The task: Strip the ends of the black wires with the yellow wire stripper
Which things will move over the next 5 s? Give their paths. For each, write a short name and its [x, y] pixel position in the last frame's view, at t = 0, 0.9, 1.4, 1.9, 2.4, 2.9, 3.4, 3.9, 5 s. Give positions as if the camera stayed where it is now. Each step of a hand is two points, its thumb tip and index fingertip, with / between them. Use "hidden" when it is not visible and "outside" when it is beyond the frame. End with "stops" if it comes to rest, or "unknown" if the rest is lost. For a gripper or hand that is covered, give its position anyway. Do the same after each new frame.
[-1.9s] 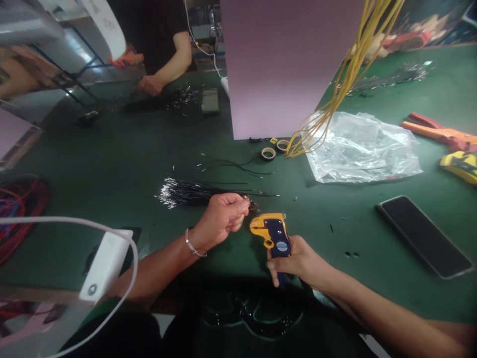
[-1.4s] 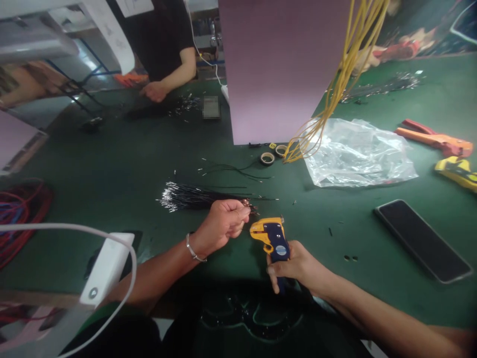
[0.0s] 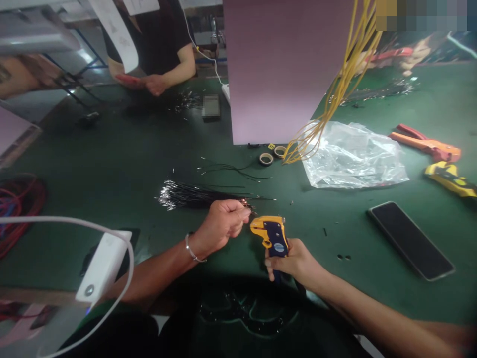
yellow and blue wire stripper: [273, 237] [273, 234] [276, 235] [274, 237] [280, 234] [275, 237] [274, 238] [275, 240] [289, 225]
right hand: [265, 262]/[271, 262] [263, 261]/[270, 261] [267, 267]/[271, 268] [266, 271]/[266, 266] [272, 268]/[270, 261] [268, 271]/[266, 266] [264, 271]/[268, 270] [261, 270]/[270, 272] [271, 251]/[272, 242]

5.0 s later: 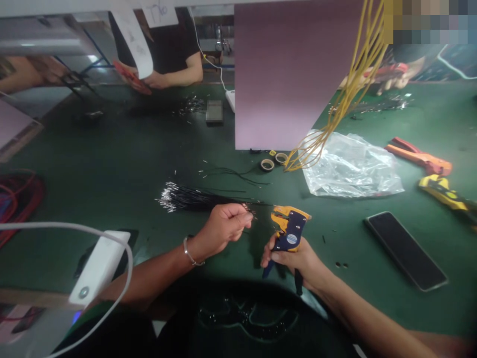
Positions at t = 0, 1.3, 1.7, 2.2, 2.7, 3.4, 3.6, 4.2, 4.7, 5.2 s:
yellow and blue wire stripper: [289, 231] [295, 230] [296, 228] [279, 242] [276, 246] [277, 247] [278, 247] [278, 249] stops
thin black wire: [250, 215] [263, 240] [255, 221] [248, 216] [251, 220] [251, 220] [251, 220] [252, 229] stops
left hand: [255, 215]/[246, 227] [267, 235]/[259, 244] [257, 218]/[251, 230] [250, 214]/[247, 226] [254, 218]/[248, 229] [254, 217]/[248, 229] [255, 217]/[249, 229] [254, 224]/[248, 236] stops
right hand: [270, 257]/[271, 247] [272, 249]/[271, 244] [275, 250]/[276, 245] [267, 273]/[266, 266] [263, 276]/[264, 271] [263, 279]/[265, 274] [265, 279]/[266, 275] [267, 287]/[267, 282] [265, 286]/[268, 285] [260, 282]/[269, 290]

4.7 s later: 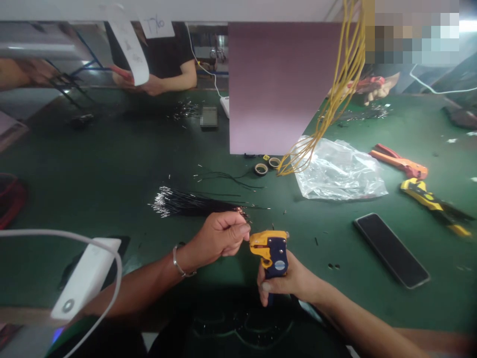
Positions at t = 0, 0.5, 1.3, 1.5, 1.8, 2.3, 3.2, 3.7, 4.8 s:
yellow and blue wire stripper: [273, 254] [273, 256] [274, 255] [285, 249] [284, 236] [286, 235] [296, 232] [312, 224] [297, 224]
thin black wire: [247, 234] [247, 231] [242, 223] [245, 223] [250, 232] [257, 248] [259, 241] [247, 234] [233, 177]
left hand: [251, 228]/[244, 239] [249, 227]/[243, 239] [247, 221]/[241, 234] [246, 220]/[240, 232] [254, 229]/[246, 240] [261, 238]/[254, 248] [261, 239]/[257, 250] [245, 233]/[246, 240] [227, 174]/[228, 178]
right hand: [260, 290]/[264, 289] [256, 287]/[265, 295] [259, 280]/[264, 279] [263, 271]/[266, 270] [266, 265]/[265, 253] [266, 257]/[265, 253] [273, 250]/[273, 249] [287, 239]/[289, 238] [277, 237]/[277, 235]

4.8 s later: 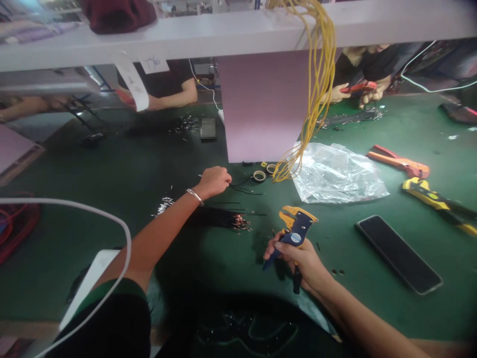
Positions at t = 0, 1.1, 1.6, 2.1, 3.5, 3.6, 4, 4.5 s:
thin black wire: hidden hidden hidden [225, 183] [227, 198] [235, 199] [262, 215] [272, 235]
left hand: [227, 182]/[228, 186] [232, 183]/[236, 182] [227, 188]/[233, 184] [221, 183]/[227, 185] [228, 199]/[228, 200] [233, 200]/[233, 200] [259, 220]/[261, 217] [270, 239]/[271, 235]
right hand: [276, 244]/[276, 242] [274, 244]/[275, 243] [273, 245]/[273, 244] [273, 247]/[273, 245] [270, 252]/[270, 246] [272, 252]/[271, 246] [275, 250]/[275, 245] [277, 251]/[276, 244]

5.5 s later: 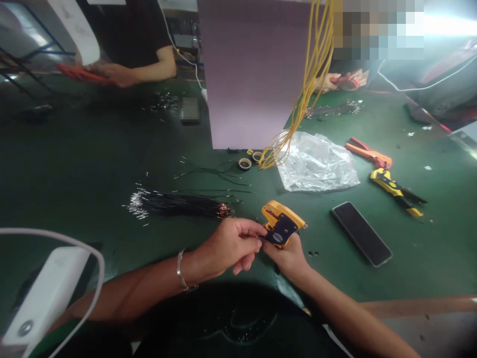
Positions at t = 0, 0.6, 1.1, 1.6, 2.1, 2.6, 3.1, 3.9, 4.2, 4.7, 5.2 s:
yellow and blue wire stripper: [281, 226] [279, 227] [280, 228] [278, 230] [277, 223] [278, 225] [268, 233] [266, 236] stops
thin black wire: [261, 238] [261, 238] [261, 239] [259, 241] [258, 237] [241, 212] [239, 220] stops
left hand: [259, 246]/[268, 239] [259, 247]/[266, 238] [260, 247]/[266, 238] [259, 248]/[264, 239] [256, 240]/[260, 236] [239, 216]/[243, 213] [236, 221]/[243, 222] stops
right hand: [258, 242]/[261, 240] [258, 240]/[261, 241] [259, 241]/[262, 243] [258, 243]/[260, 248] [256, 238]/[259, 244] [258, 247]/[259, 242] [254, 260]/[253, 255] [251, 263]/[254, 259] stops

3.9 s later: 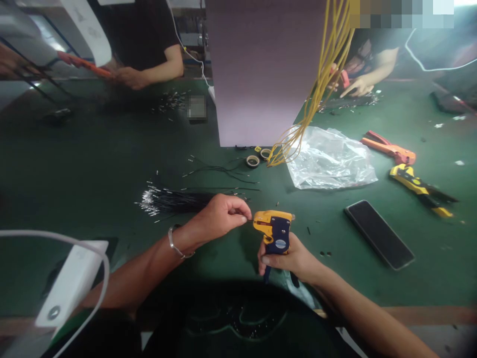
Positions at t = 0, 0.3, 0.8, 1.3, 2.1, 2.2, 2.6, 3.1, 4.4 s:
yellow and blue wire stripper: [276, 234] [275, 234] [275, 235] [275, 236] [277, 237] [277, 237] [277, 240] [274, 240] [254, 259]
thin black wire: [247, 219] [247, 219] [247, 219] [247, 219] [240, 219] [237, 220] [222, 222] [232, 225] [229, 182]
left hand: [243, 219]/[252, 221] [244, 219]/[253, 221] [243, 220]/[252, 222] [243, 220]/[252, 222] [241, 222]/[236, 227] [238, 224]/[234, 228] [218, 221]/[218, 227] [234, 227]/[243, 226] [233, 212]/[238, 217]
right hand: [261, 261]/[263, 257] [260, 262]/[263, 259] [259, 261]/[263, 260] [257, 260]/[264, 258] [259, 259]/[265, 263] [260, 261]/[265, 263] [261, 265]/[266, 266] [260, 266]/[265, 268] [247, 286]/[255, 289]

